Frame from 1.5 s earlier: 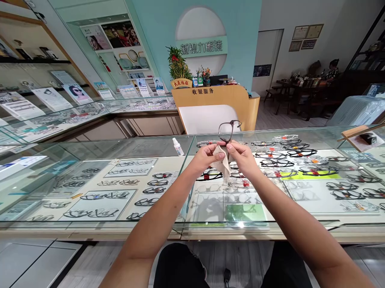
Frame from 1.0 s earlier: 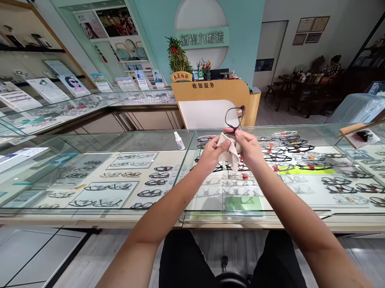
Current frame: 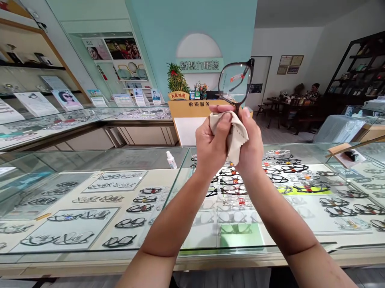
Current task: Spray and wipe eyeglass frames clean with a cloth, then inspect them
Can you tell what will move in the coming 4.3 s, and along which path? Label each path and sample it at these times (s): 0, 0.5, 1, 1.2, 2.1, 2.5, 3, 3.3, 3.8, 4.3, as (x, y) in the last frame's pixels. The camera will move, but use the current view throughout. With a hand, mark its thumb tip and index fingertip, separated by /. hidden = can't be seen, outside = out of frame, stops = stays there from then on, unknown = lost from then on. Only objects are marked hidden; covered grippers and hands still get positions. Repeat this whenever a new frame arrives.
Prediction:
dark round-rimmed eyeglasses: (236, 104) (244, 107) (239, 107) (240, 105) (238, 107) (240, 107) (227, 129) (224, 133) (225, 131) (227, 129)
beige cleaning cloth: (232, 134) (235, 134) (233, 136) (234, 133) (231, 131) (223, 130) (204, 128) (204, 130) (208, 128) (210, 130)
left hand: (230, 111)/(233, 118) (250, 125)/(240, 119) (236, 125)/(233, 131) (249, 132)/(240, 119) (245, 125)/(235, 120) (218, 106)/(224, 120) (201, 98)/(210, 107) (201, 98)/(212, 108) (202, 99)/(210, 104) (215, 111)/(211, 113)
right hand: (243, 106)/(211, 109) (250, 105)/(223, 104) (250, 97)/(222, 106) (249, 102)/(219, 104) (245, 101)/(223, 111) (247, 101)/(229, 113) (225, 125)/(220, 141) (222, 130)/(219, 145) (222, 124)/(220, 140) (224, 125)/(222, 141)

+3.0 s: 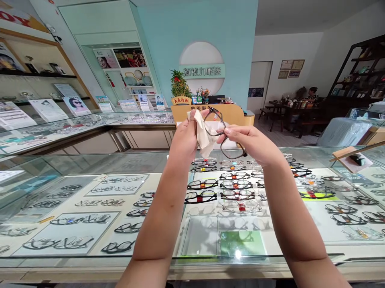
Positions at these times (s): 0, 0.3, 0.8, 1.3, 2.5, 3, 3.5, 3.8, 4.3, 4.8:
dark round-rimmed eyeglasses: (224, 133) (222, 137) (223, 135) (224, 133) (224, 135) (234, 126) (234, 133) (224, 115) (212, 104) (208, 103)
beige cleaning cloth: (202, 133) (203, 134) (206, 132) (208, 134) (211, 130) (189, 124) (200, 130) (184, 124) (171, 121) (162, 122)
left hand: (198, 103)/(209, 111) (199, 103)/(211, 112) (200, 104)/(209, 108) (213, 116)/(210, 118) (210, 109)/(217, 122) (217, 123)/(203, 122) (232, 144)/(217, 106) (222, 130)/(193, 93) (210, 121)/(176, 88) (209, 115)/(171, 95)
right hand: (222, 130)/(217, 145) (219, 134)/(217, 150) (219, 129)/(217, 144) (221, 130)/(220, 145) (222, 133)/(218, 147) (235, 117)/(230, 136) (237, 116)/(234, 138) (286, 95)/(273, 109) (270, 102)/(254, 139) (253, 116)/(260, 128)

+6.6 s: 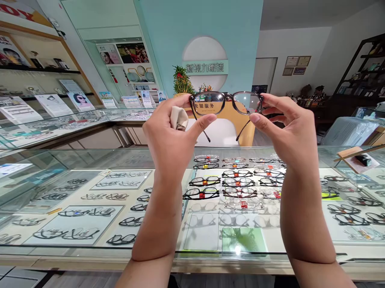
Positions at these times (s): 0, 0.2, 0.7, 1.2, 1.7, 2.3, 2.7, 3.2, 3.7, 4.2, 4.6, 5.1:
dark round-rimmed eyeglasses: (228, 103) (224, 104) (220, 109) (221, 110) (224, 106) (231, 101) (231, 104) (228, 106) (227, 99) (221, 97) (228, 102) (234, 106)
beige cleaning cloth: (179, 118) (177, 119) (182, 120) (186, 121) (187, 119) (193, 119) (193, 119) (189, 119) (185, 118) (185, 119) (193, 123) (195, 122)
left hand: (215, 125)/(193, 95) (214, 119)/(192, 95) (217, 115)/(196, 100) (221, 118)/(199, 99) (217, 116)/(196, 97) (221, 116)/(204, 106) (221, 116)/(204, 108) (223, 115)/(199, 105) (223, 113)/(195, 92) (218, 110)/(187, 84) (222, 119)/(189, 92) (227, 122)/(198, 99)
right hand: (247, 117)/(254, 97) (244, 118)/(247, 101) (235, 123)/(237, 110) (233, 126)/(233, 115) (237, 119)/(243, 99) (244, 113)/(260, 79) (245, 116)/(255, 87) (243, 117)/(244, 103) (241, 114)/(256, 79) (239, 116)/(256, 76) (266, 99)/(258, 90) (274, 94)/(266, 97)

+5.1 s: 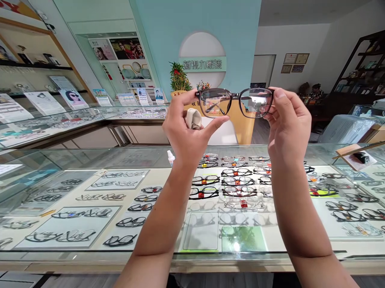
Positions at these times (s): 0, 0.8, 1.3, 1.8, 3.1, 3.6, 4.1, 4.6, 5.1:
dark round-rimmed eyeglasses: (235, 102) (233, 103) (229, 101) (227, 100) (227, 101) (200, 125) (192, 142) (212, 168) (207, 172)
beige cleaning cloth: (193, 119) (194, 119) (189, 121) (193, 122) (204, 134) (199, 154) (180, 168) (172, 156) (171, 157)
left hand: (227, 119)/(197, 94) (228, 116)/(200, 101) (222, 113)/(189, 90) (215, 109)/(190, 97) (205, 102)/(200, 101) (202, 117)/(209, 115) (190, 139)/(189, 151) (178, 151)/(173, 160) (177, 153)/(173, 161)
right hand: (277, 89)/(268, 92) (270, 92)/(256, 101) (266, 95)/(258, 99) (269, 92)/(258, 101) (273, 93)/(250, 104) (212, 135)/(205, 132) (195, 154)/(192, 153) (208, 168)/(207, 169) (208, 174)/(206, 175)

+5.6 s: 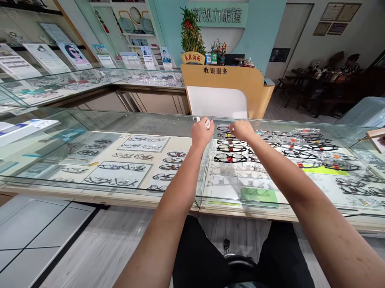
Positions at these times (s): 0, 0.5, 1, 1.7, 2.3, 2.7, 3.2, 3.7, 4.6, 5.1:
beige cleaning cloth: (208, 123) (210, 124) (212, 125) (240, 133) (238, 132) (239, 134) (231, 130) (246, 134) (261, 135) (265, 158)
black eyeglasses with yellow tag: (225, 135) (226, 133) (261, 121) (240, 139) (239, 139) (240, 141) (237, 143) (265, 124) (280, 116) (292, 115)
left hand: (212, 121)/(209, 127) (214, 122)/(211, 128) (214, 122)/(212, 128) (249, 137)/(242, 136) (248, 138)/(240, 138) (249, 139)/(243, 138) (232, 125)/(232, 124) (247, 129)/(244, 124) (264, 134)/(258, 127) (267, 146)/(264, 139)
right hand: (233, 131)/(230, 131) (232, 134)/(229, 132) (262, 127)/(264, 126) (252, 142)/(245, 141) (251, 138)/(250, 139) (251, 140)/(250, 142) (251, 141)/(251, 145) (282, 121)/(276, 127) (302, 115)/(290, 120) (312, 112)/(298, 117)

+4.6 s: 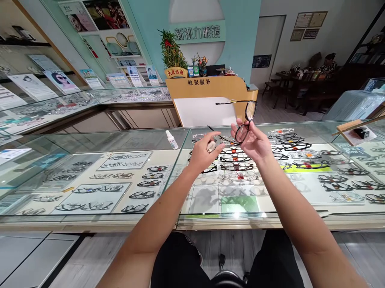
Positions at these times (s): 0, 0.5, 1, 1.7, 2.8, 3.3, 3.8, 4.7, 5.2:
beige cleaning cloth: (211, 146) (223, 168) (225, 167) (225, 167) (225, 167) (225, 167) (225, 167) (227, 164) (212, 147)
black eyeglasses with yellow tag: (247, 122) (255, 119) (251, 122) (237, 130) (229, 134) (231, 134) (248, 132) (253, 132) (254, 131)
small white spray bottle: (172, 140) (172, 140) (170, 138) (196, 139) (207, 141) (194, 132) (189, 136) (181, 141) (181, 141)
left hand: (223, 143)/(221, 136) (232, 154)/(230, 146) (177, 139)/(169, 133) (186, 119)/(201, 141) (215, 137)/(211, 147) (199, 130)/(199, 137) unknown
right hand: (250, 121)/(245, 126) (258, 118)/(252, 123) (254, 122)/(252, 124) (237, 130)/(239, 135) (231, 132)/(231, 136) (233, 132)/(233, 137) (253, 130)/(250, 136) (259, 131)/(253, 136) (261, 131)/(257, 136)

